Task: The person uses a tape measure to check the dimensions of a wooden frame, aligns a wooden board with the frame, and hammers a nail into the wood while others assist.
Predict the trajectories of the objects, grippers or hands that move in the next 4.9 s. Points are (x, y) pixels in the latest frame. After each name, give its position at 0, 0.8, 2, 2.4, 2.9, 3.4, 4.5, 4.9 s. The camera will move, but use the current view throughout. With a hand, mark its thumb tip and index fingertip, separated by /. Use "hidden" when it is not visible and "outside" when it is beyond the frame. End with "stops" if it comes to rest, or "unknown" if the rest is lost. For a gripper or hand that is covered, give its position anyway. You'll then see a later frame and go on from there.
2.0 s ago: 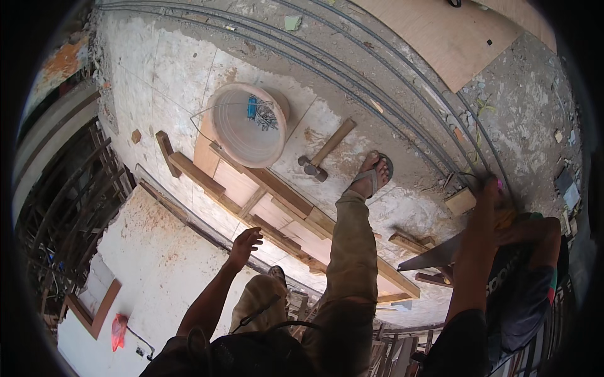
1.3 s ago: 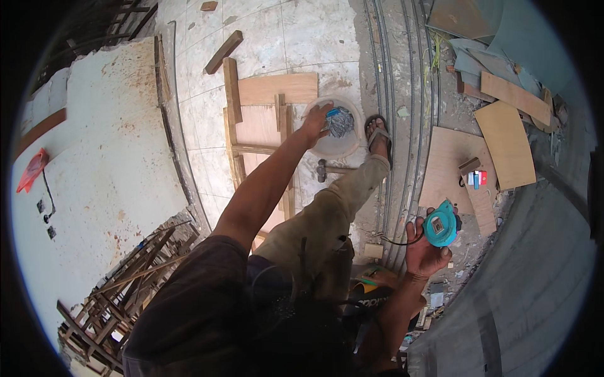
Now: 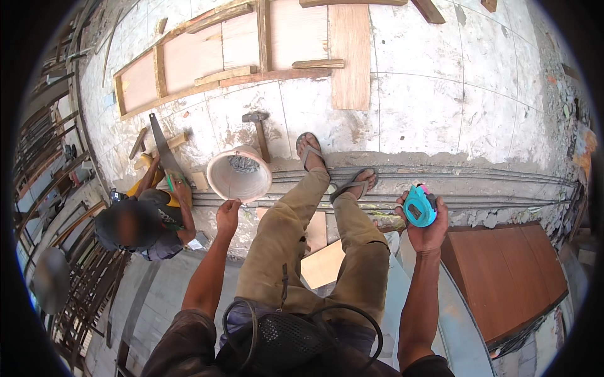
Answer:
teal and pink tape measure: (419, 207) (347, 79) (393, 90) (387, 83) (386, 79) (389, 72) stops
short light wooden block: (318, 64) (318, 64) (322, 61) (323, 61) (323, 61) (323, 59) (318, 52) (319, 52)
left hand: (239, 200)/(238, 204) (268, 72)/(264, 64) (318, 75)/(317, 53) (317, 76)/(317, 57) (318, 76)/(316, 57) (318, 74)/(317, 55) (298, 53)/(285, 48) (297, 54)/(287, 49)
right hand: (443, 197)/(416, 186) (344, 78)/(341, 71) (388, 92)/(388, 80) (383, 87)/(382, 74) (382, 83)/(380, 71) (380, 71)/(379, 63) stops

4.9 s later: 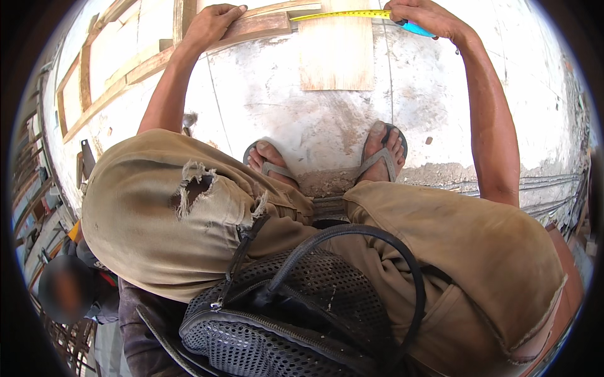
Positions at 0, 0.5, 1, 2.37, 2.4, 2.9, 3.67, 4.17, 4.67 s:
short light wooden block: (281, 8) (291, 7) (294, 8) (294, 10) (295, 10) (290, 11) (291, 12) (300, 9) (307, 7)
left hand: (241, 11)/(230, 11) (252, 7)/(241, 7) (251, 6)/(246, 8) (268, 40)/(268, 5) (268, 40)/(268, 4) (273, 23)/(268, 4) (264, 40)/(266, 7) (281, 28)/outside (288, 16)/(281, 1)

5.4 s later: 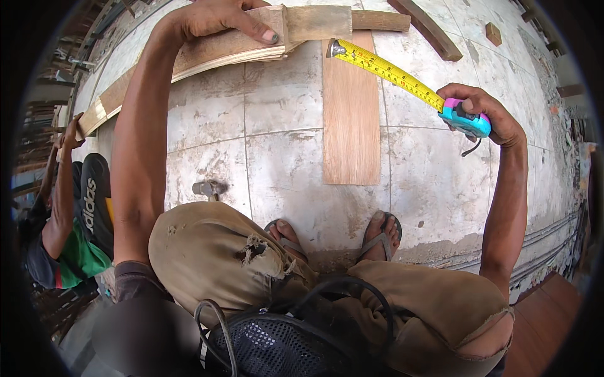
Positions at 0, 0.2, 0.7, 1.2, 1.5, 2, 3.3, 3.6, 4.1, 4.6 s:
teal and pink tape measure: (465, 119) (484, 64) outside outside outside outside (451, 136) (446, 143) stops
long wooden frame with plywood panel: (184, 58) (180, 49) (134, 61) (146, 51) (146, 49) (138, 61) (137, 66) (142, 64) (171, 58) (126, 74)
short light wooden block: (314, 23) (315, 4) outside outside outside outside outside outside outside (353, 112)
left hand: (272, 42)/(268, 26) (266, 14)/(267, 4) outside/(279, 5) outside/(267, 0) outside outside outside outside outside outside
right hand: (466, 98)/(439, 94) (471, 39)/(446, 44) outside/(426, 7) outside/(424, 9) outside outside/(417, 2) (443, 131)/(447, 111) (382, 16)/(387, 14) outside (421, 114)/(432, 96)

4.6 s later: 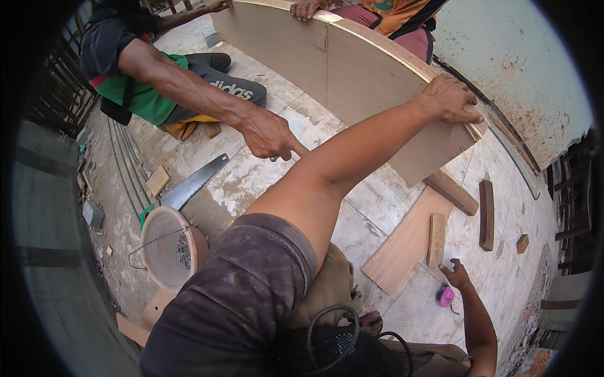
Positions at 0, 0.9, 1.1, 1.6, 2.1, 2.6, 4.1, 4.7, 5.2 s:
teal and pink tape measure: (444, 296) (429, 207) (365, 141) (224, 16) (224, 16) (224, 16) (224, 16) (396, 74) (406, 73)
left hand: (479, 122)/(469, 103) (563, 218)/(572, 193) (521, 300)/(538, 292) (506, 209)/(523, 193) (480, 152)/(491, 112) (470, 149)/(479, 125) (528, 286)/(546, 281) (528, 319)/(545, 311) (529, 302)/(549, 299)
right hand: (440, 267)/(453, 260) (437, 182)/(437, 157) (372, 135)/(376, 111) (320, 134)/(323, 113) (382, 241)/(381, 240) (392, 241)/(389, 238) (455, 145)/(441, 140) (417, 52)/(390, 58) (398, 92)/(407, 67)

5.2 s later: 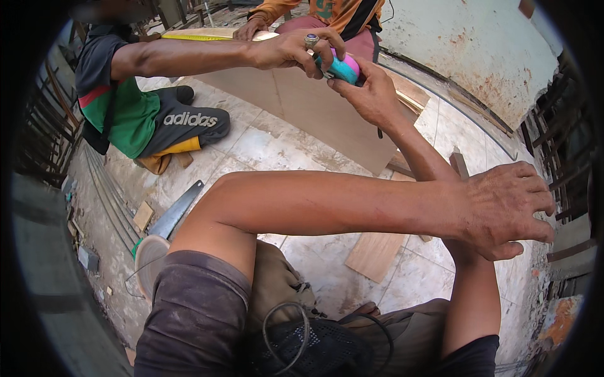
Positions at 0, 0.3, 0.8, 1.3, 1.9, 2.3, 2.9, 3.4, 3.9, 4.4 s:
teal and pink tape measure: (341, 67) (422, 84) (467, 131) (474, 137) (491, 155) stops
left hand: (519, 249)/(542, 240) (507, 134)/(524, 115) (407, 81)/(403, 64) (406, 89)/(403, 75) (425, 101)/(416, 79) (425, 103)/(416, 77) (425, 101)/(416, 76) (425, 99)/(416, 76) (418, 95)/(417, 78) (415, 94)/(418, 79)
right hand: (333, 85)/(340, 61) (424, 100)/(429, 80) (458, 143)/(463, 119) (465, 146)/(469, 127) (480, 160)/(486, 140) unknown

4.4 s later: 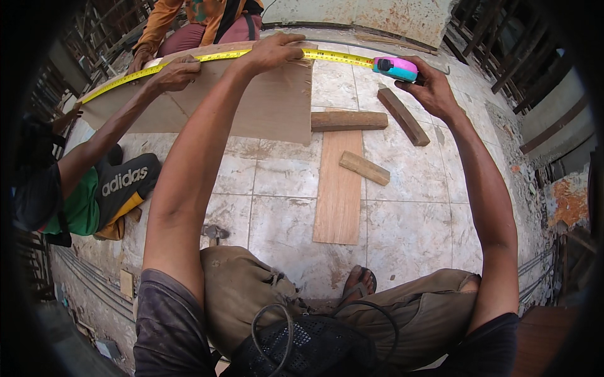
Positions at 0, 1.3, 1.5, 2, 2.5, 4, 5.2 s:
right hand: (398, 84)/(398, 62) (399, 86)/(400, 63) (398, 85)/(398, 61) (399, 86)/(400, 66) (400, 85)/(400, 66) (389, 95)/(392, 66) (387, 86)/(390, 61)

